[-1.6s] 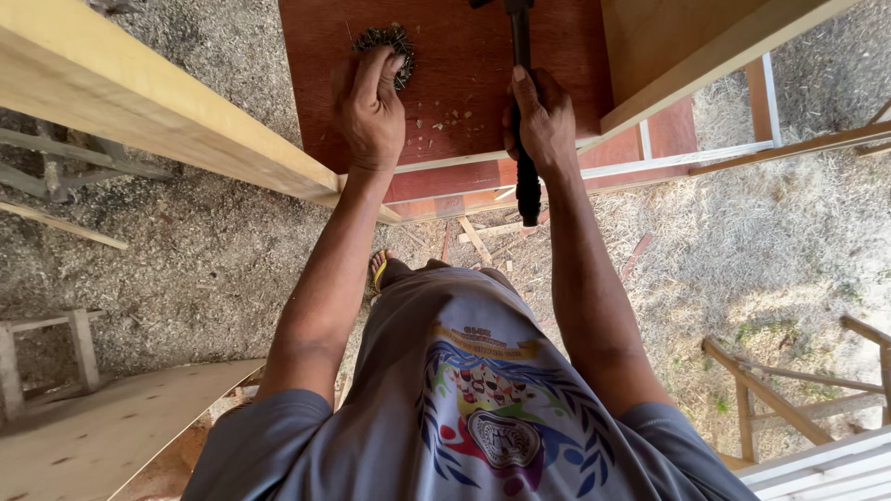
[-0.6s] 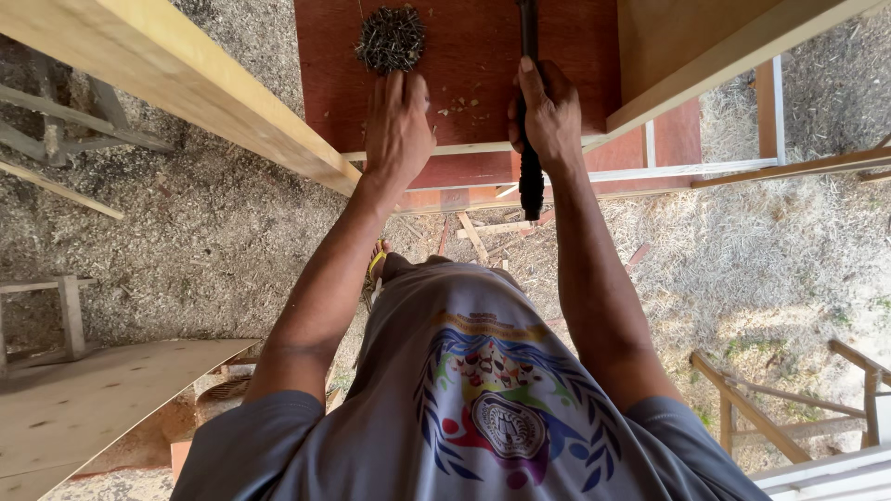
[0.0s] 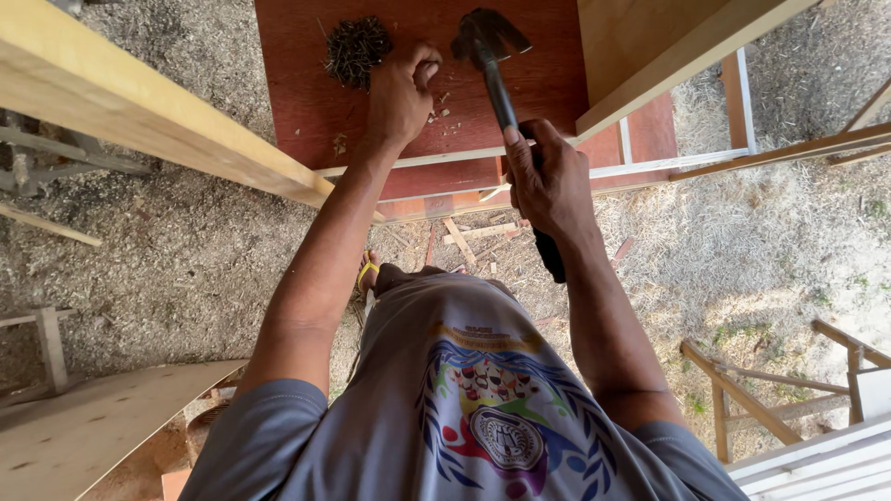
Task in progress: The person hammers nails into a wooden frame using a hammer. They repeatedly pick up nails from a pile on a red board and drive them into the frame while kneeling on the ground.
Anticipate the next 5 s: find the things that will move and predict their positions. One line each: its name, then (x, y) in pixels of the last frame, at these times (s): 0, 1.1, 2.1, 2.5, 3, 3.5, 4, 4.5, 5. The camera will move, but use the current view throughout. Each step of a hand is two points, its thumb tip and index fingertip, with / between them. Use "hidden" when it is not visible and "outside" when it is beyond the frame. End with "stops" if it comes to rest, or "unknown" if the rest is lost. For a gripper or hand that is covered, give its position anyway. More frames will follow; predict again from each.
black claw hammer: (507, 117) (507, 102) (485, 109) (485, 126) (491, 115) (481, 102) (494, 87) (527, 66) (507, 72)
left hand: (430, 64)/(438, 61) (427, 82)/(437, 79) (393, 140)/(373, 123) (374, 118)/(355, 101) (462, 178)/(458, 183) (421, 86)/(434, 79) (394, 80)/(418, 66) (417, 84)/(440, 65) (416, 86)/(438, 69)
right hand: (508, 129)/(507, 142) (509, 115)/(517, 140) (488, 121)/(494, 145) (487, 135)/(493, 154) (495, 123)/(498, 141) (486, 116)/(495, 131) (502, 106)/(513, 127) (534, 90)/(538, 115) (508, 90)/(513, 113)

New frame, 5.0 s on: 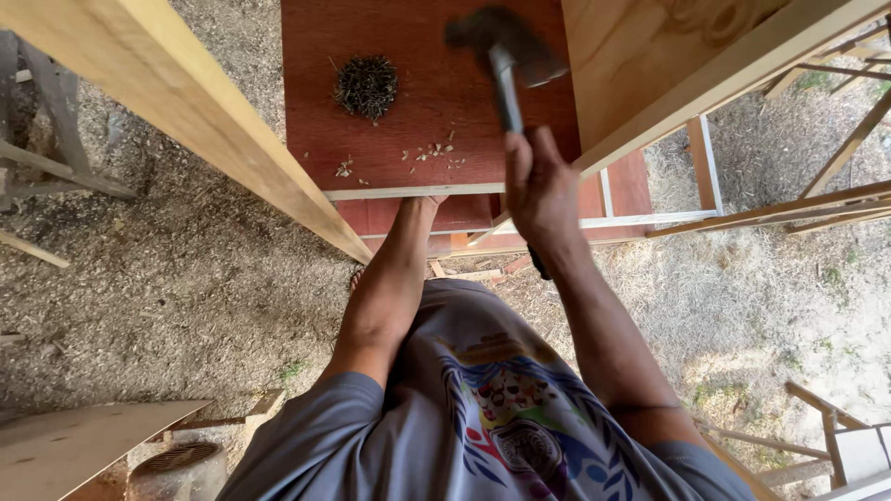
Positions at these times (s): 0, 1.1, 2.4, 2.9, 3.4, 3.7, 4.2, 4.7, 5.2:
black claw hammer: (511, 117) (480, 162) (221, 193) (150, 94) outside outside outside outside outside
left hand: (418, 130)/(439, 117) (436, 134)/(448, 131) (204, 196)/(224, 203) (151, 129)/(171, 137) outside outside outside (392, 101)/(398, 108) (346, 157)/(357, 166)
right hand: (512, 132)/(514, 154) (485, 171)/(497, 185) (209, 219)/(235, 212) (130, 112)/(167, 132) outside outside outside outside outside

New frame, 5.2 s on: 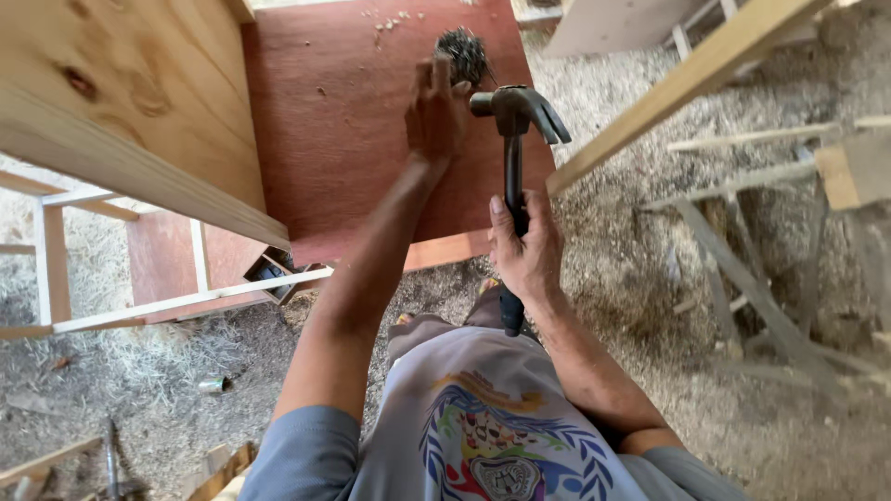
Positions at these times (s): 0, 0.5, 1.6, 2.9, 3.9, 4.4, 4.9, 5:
black claw hammer: (514, 189) (541, 221) (491, 202) (474, 142) (457, 134) (457, 124) (454, 134) (453, 132)
left hand: (463, 85)/(452, 68) (452, 68)/(445, 73) (438, 75)/(429, 82) (400, 81)/(402, 80) (399, 89)/(403, 94) (396, 82)/(396, 85) (448, 241)/(451, 240) (444, 217)/(448, 217)
right hand: (494, 205)/(503, 209) (522, 235)/(527, 241) (479, 213)/(490, 219) (476, 142)/(479, 156) (454, 134)/(462, 150) (453, 127)/(457, 146) (453, 134)/(458, 154) (455, 135)/(459, 155)

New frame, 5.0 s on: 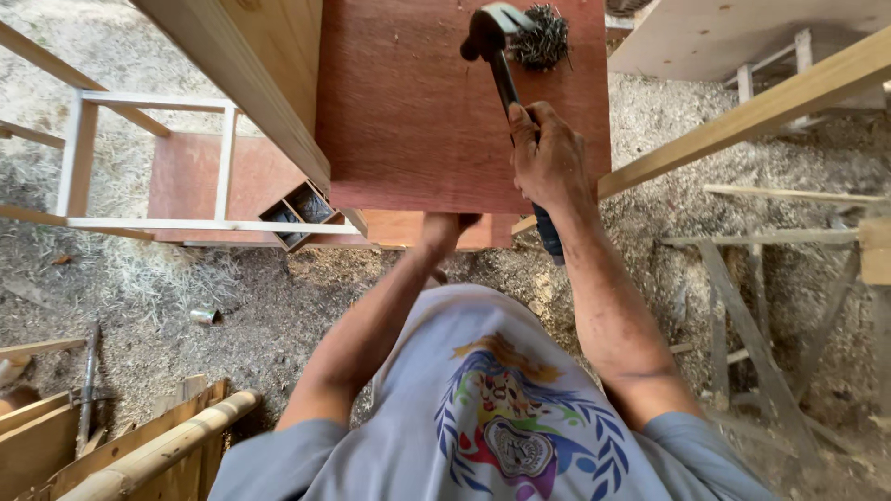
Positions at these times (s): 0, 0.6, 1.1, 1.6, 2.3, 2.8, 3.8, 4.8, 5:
black claw hammer: (514, 109) (552, 69) (547, 70) (505, 113) (507, 110) (575, 110) (575, 137) (535, 157) (526, 163)
left hand: (475, 198)/(479, 200) (479, 116)/(490, 113) (474, 113)/(486, 108) (469, 110)/(484, 105) (468, 107)/(484, 99) (528, 264)/(529, 268) (456, 44)/(452, 51) (467, 95)/(467, 90) (464, 103)/(474, 99)
right hand: (516, 112)/(513, 134) (554, 90)/(542, 105) (547, 97)/(539, 108) (510, 107)/(508, 123) (510, 112)/(513, 126) (575, 121)/(561, 140) (577, 140)/(559, 152) (538, 167)/(530, 180) (528, 166)/(527, 182)

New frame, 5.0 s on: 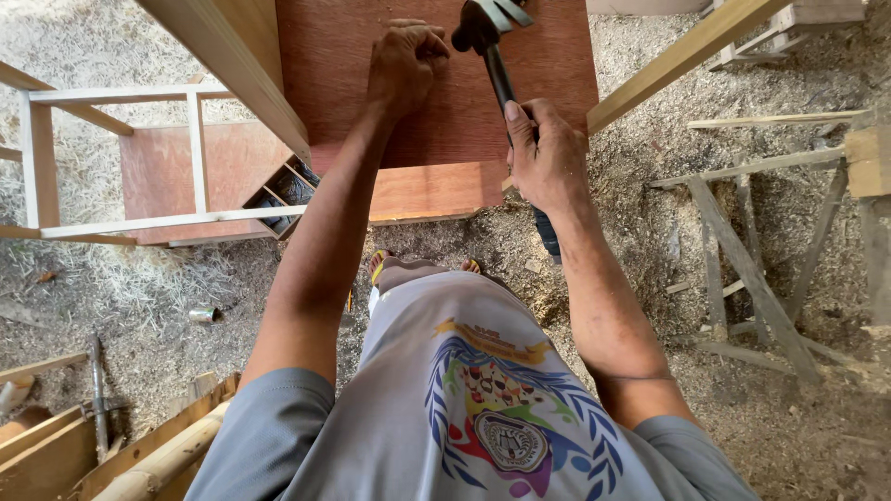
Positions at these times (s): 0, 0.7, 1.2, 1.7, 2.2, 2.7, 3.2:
black claw hammer: (508, 106) (535, 85) (514, 103) (537, 75) (547, 79) (536, 81) (490, 115)
left hand: (437, 55)/(446, 49) (438, 59)/(446, 59) (430, 52)/(438, 48) (475, 203)/(484, 195) (467, 82)/(473, 72) (462, 78)/(471, 71) (456, 81)/(470, 76)
right hand: (511, 107)/(511, 128) (538, 100)/(532, 114) (516, 114)/(514, 132) (540, 95)/(531, 113) (550, 110)/(539, 121) (537, 114)/(527, 120) (493, 120)/(497, 132)

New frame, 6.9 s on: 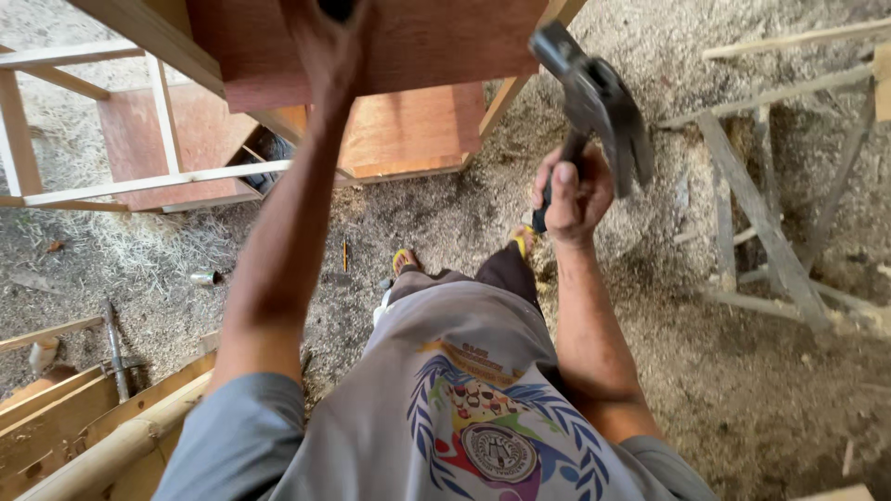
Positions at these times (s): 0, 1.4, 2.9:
black claw hammer: (572, 147) outside outside
clump of small dark nails: (337, 7) outside outside
right hand: (567, 168)/(556, 166) outside outside

